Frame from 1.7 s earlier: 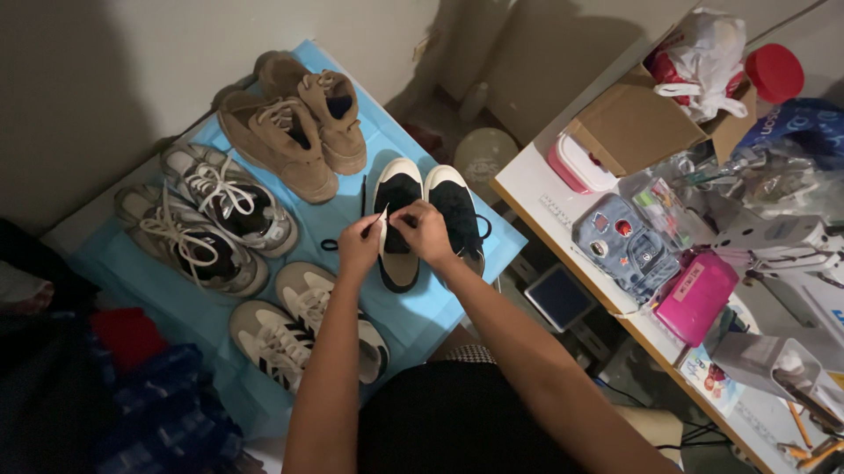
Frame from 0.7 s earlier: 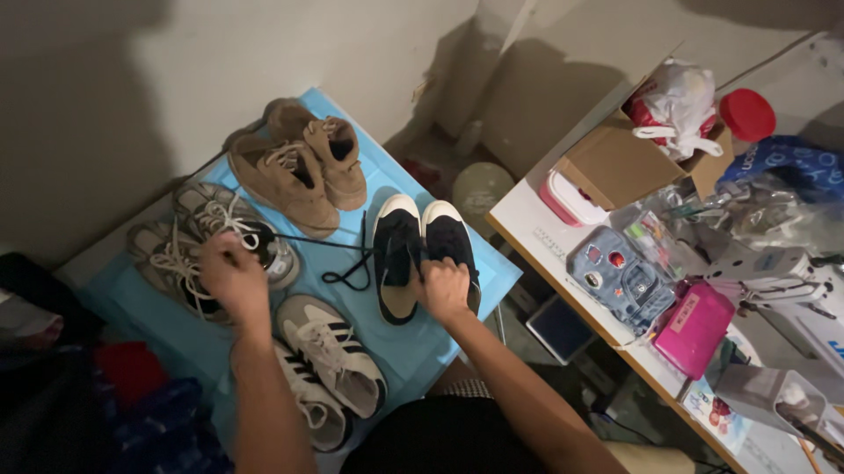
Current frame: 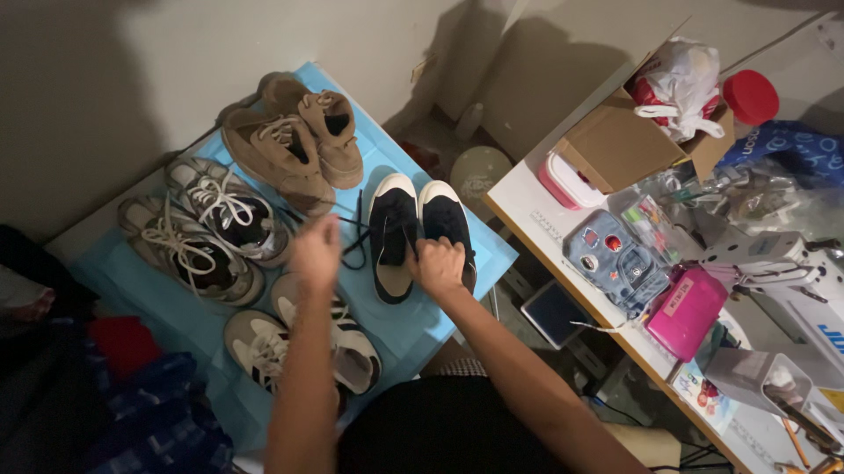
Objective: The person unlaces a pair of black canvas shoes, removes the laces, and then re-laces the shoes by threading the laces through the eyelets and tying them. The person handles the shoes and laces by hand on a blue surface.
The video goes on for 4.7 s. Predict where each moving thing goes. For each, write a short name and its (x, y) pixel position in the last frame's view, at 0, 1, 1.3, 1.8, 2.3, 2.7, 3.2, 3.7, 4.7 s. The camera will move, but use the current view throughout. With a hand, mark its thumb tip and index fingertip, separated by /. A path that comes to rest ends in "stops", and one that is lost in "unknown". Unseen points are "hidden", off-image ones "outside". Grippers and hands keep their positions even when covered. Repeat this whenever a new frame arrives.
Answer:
black shoelace: (360, 226) (358, 234) (366, 214) (375, 203) (401, 222) (386, 226) (391, 221) (392, 222) (415, 221)
left hand: (337, 217)/(335, 214) (358, 235)/(351, 229) (362, 185)/(372, 179) (342, 162)/(343, 147) (420, 224)/(423, 202) (395, 227)/(393, 222) (395, 225)/(395, 223) (397, 224)/(397, 223) (384, 244)/(372, 235)
right hand: (410, 247)/(422, 257) (416, 266)/(423, 262) (382, 229)/(384, 213) (404, 222)/(392, 214) (428, 222)/(425, 214) (401, 253)/(410, 226) (411, 235)/(409, 223) (410, 232)/(409, 229) (468, 193)/(469, 192)

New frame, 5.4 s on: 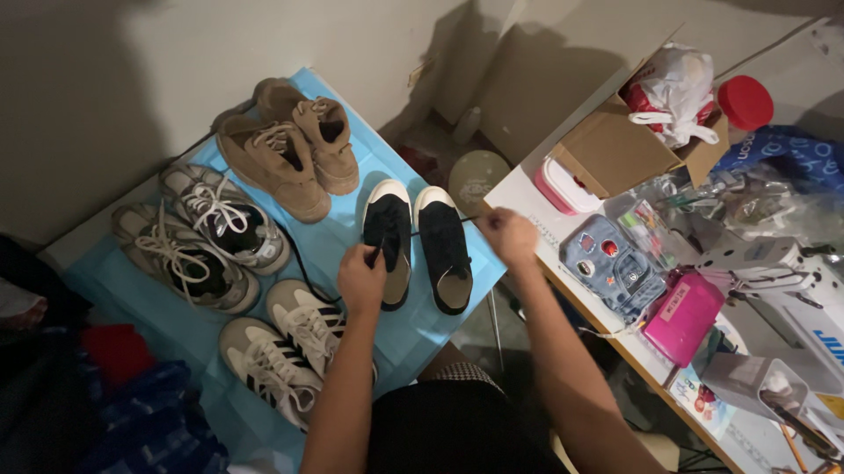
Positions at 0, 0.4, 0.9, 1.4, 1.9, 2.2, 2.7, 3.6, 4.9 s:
black shoelace: (417, 233) (411, 236) (418, 238) (417, 235) (389, 238) (386, 239) (386, 248) (381, 245) (372, 255)
left hand: (380, 251)/(372, 253) (383, 250)/(373, 251) (380, 248)/(370, 252) (377, 244)/(377, 236) (376, 247)/(377, 238) (377, 249)/(378, 240) (378, 248)/(377, 243) (381, 250)/(383, 237) (367, 253)/(360, 235)
right hand: (481, 222)/(486, 220) (417, 241)/(417, 227) (467, 242)/(469, 235) (457, 235)/(457, 229) (390, 241)/(400, 235) (388, 243)/(402, 241) (396, 261)/(408, 250) (416, 263)/(423, 263) (418, 269)/(425, 266)

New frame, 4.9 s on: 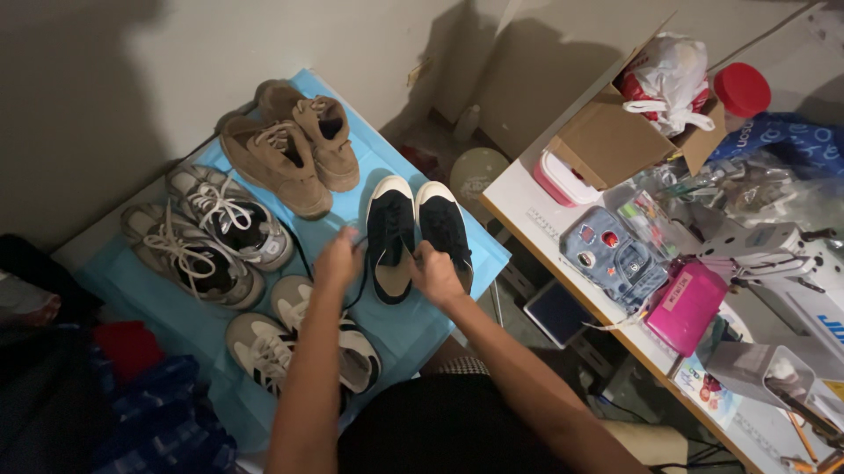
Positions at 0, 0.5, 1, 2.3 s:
black shoelace: (365, 248) (362, 217) (357, 226) (385, 229)
left hand: (360, 246)/(353, 228) (355, 194)/(367, 181) (338, 194)/(342, 176) (387, 226)/(386, 222)
right hand: (410, 259)/(417, 256) (357, 237)/(359, 220) (411, 237)/(401, 235) (401, 242)/(408, 227)

